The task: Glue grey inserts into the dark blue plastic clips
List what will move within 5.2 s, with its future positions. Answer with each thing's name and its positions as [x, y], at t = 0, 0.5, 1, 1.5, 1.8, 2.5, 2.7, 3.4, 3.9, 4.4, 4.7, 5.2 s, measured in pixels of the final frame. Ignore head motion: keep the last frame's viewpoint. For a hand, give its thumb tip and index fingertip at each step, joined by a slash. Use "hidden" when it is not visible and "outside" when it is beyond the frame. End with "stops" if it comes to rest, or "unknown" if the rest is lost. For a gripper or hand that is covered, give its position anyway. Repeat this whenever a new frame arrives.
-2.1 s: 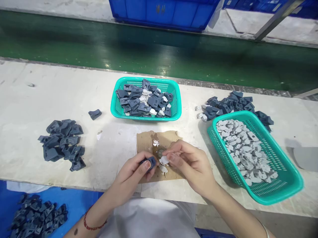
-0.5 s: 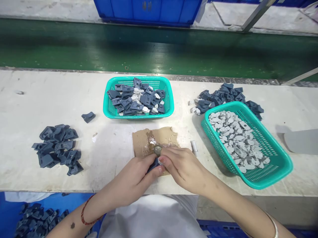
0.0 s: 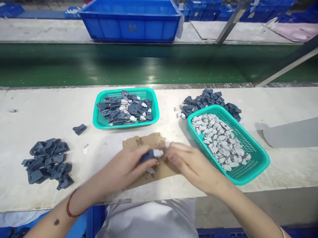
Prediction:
dark blue plastic clip: [79, 129] [78, 130] [77, 132] [117, 152] [130, 158] [130, 159] [130, 158] [132, 169] [136, 175] [138, 173] [140, 177] [147, 181]
grey insert: hidden hidden hidden [178, 143] [156, 149] [151, 155] [152, 154] [150, 156] [141, 170] [146, 166] [147, 170] [154, 176]
left hand: [157, 158]/[156, 161] [109, 114]/[108, 100] [83, 133]/[83, 131] [119, 150]/[122, 144] [132, 154]/[134, 152] [134, 159]/[136, 153] [134, 158]/[136, 152] [138, 173]/[145, 164] [141, 175]/[141, 186] [149, 178]/[150, 169] [149, 180]/[147, 181] [156, 183]/[152, 193]
right hand: [168, 153]/[167, 164] [204, 133]/[202, 132] [204, 133]/[202, 134] [177, 141]/[176, 142] [155, 148]/[160, 151] [152, 154]/[154, 160] [153, 152]/[155, 159] [153, 153]/[152, 155] [146, 166]/[141, 170] [146, 162]/[146, 166] [147, 167]/[150, 174] [152, 174]/[158, 185]

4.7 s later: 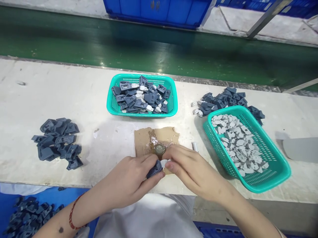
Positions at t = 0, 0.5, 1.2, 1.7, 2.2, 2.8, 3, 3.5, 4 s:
dark blue plastic clip: [155, 169] [162, 174] hidden hidden hidden hidden hidden hidden hidden
grey insert: [164, 163] [170, 170] hidden hidden hidden hidden hidden hidden hidden
dark blue plastic clip: hidden hidden hidden hidden hidden [69, 125] [84, 125] [136, 148] [146, 150]
grey insert: hidden hidden hidden [227, 130] [196, 139] [165, 147] [161, 149] [165, 148] [170, 148]
left hand: [165, 173]/[160, 174] [173, 178]/[165, 186] [153, 101]/[146, 79] [165, 104]/[167, 82] [83, 124]/[79, 115] [79, 125]/[76, 120] [92, 130]/[87, 119] [140, 148]/[143, 141] [152, 155]/[153, 148]
right hand: [166, 160]/[166, 168] [170, 168]/[173, 180] [221, 130]/[216, 128] [225, 130]/[220, 130] [197, 140]/[190, 138] [165, 144]/[167, 151] [163, 147]/[161, 153] [167, 146]/[167, 152] [173, 144]/[169, 147]

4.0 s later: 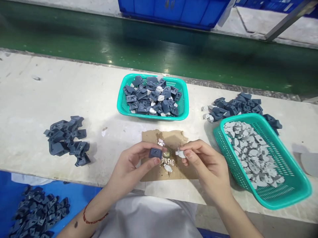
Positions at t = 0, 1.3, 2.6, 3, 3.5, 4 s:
grey insert: [181, 154] [171, 158] hidden hidden hidden hidden
dark blue plastic clip: hidden hidden hidden hidden [78, 121] [130, 138]
grey insert: hidden hidden hidden [230, 126] [203, 149] [171, 154]
left hand: [162, 159]/[163, 153] [166, 162]/[166, 164] [144, 107]/[141, 92] [89, 127]/[83, 116] [83, 120]/[85, 120] [133, 139]/[131, 129]
right hand: [184, 149]/[179, 152] [171, 152]/[174, 163] [229, 131]/[228, 128] [228, 132]/[235, 129] [205, 146]/[197, 144] [172, 154]/[171, 157]

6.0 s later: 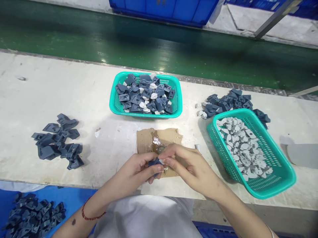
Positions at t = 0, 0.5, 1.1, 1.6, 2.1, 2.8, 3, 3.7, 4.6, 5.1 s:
dark blue plastic clip: [155, 163] [159, 166] [166, 157] hidden hidden hidden hidden hidden hidden hidden
grey insert: [162, 161] [168, 162] [179, 155] hidden hidden hidden hidden hidden hidden hidden
dark blue plastic clip: hidden hidden hidden hidden hidden [62, 131] [96, 137] [142, 155] [157, 165] [155, 164]
grey insert: hidden hidden hidden hidden hidden [161, 149] [163, 149] [172, 150] [169, 162] [162, 162]
left hand: [164, 163]/[161, 174] [166, 170]/[161, 174] [177, 159]/[168, 164] [132, 98]/[128, 81] [75, 133]/[72, 123] [76, 129]/[73, 129] [102, 140]/[93, 139] [148, 158]/[148, 149] [160, 167]/[166, 166] [162, 163]/[165, 171]
right hand: [164, 158]/[160, 163] [169, 159]/[171, 170] [192, 158]/[191, 167] [227, 132]/[221, 131] unknown

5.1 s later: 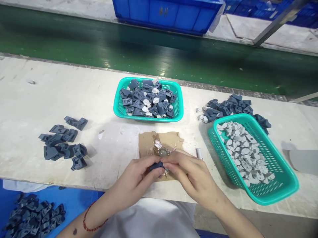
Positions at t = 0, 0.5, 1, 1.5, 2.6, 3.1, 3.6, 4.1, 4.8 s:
dark blue plastic clip: [157, 167] [162, 167] [174, 157] [175, 105] stops
grey insert: [164, 164] [171, 161] [183, 153] [176, 96] stops
dark blue plastic clip: [81, 124] [81, 124] [81, 124] [81, 124] [76, 127] [120, 146] [146, 158] [146, 159] [140, 156]
grey insert: hidden hidden hidden hidden [206, 147] [175, 151] [174, 154] [176, 153] [169, 154]
left hand: [164, 165]/[166, 174] [169, 168]/[164, 171] [182, 159]/[174, 163] [181, 112]/[174, 96] [81, 125]/[81, 123] [119, 140]/[122, 130] [150, 155]/[148, 153] [149, 156]/[150, 153] [144, 153]/[145, 149]
right hand: [167, 164]/[161, 169] [173, 155]/[176, 166] [184, 145]/[187, 159] [250, 142]/[243, 138] [211, 145]/[198, 142] [176, 144]/[172, 148] [174, 148]/[177, 156] [175, 152]/[173, 151] [171, 156]/[166, 155]

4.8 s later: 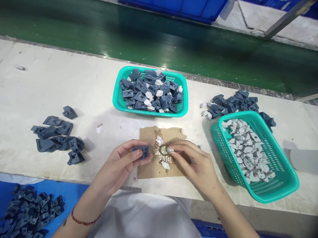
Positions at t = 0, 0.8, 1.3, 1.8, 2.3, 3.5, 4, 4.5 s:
dark blue plastic clip: [141, 152] [149, 157] [155, 165] [156, 166] [155, 175] hidden [125, 103] [125, 103]
grey insert: [170, 150] [181, 153] [170, 163] [168, 163] [167, 171] [132, 104] stops
dark blue plastic clip: [70, 112] [70, 112] [70, 112] [70, 112] [70, 112] [70, 112] [70, 112] [58, 114]
left hand: [146, 149]/[146, 145] [153, 156]/[155, 164] [160, 165]/[162, 176] [164, 163]/[162, 177] [166, 182]/[154, 185] [138, 108]/[140, 88] [73, 125]/[79, 114] [71, 112]/[75, 111]
right hand: [173, 153]/[168, 152] [182, 154]/[181, 150] [173, 163]/[171, 160] [173, 165]/[170, 165] [169, 174]/[173, 180] [254, 148]/[247, 142] [228, 140]/[225, 140] [232, 145]/[221, 142]

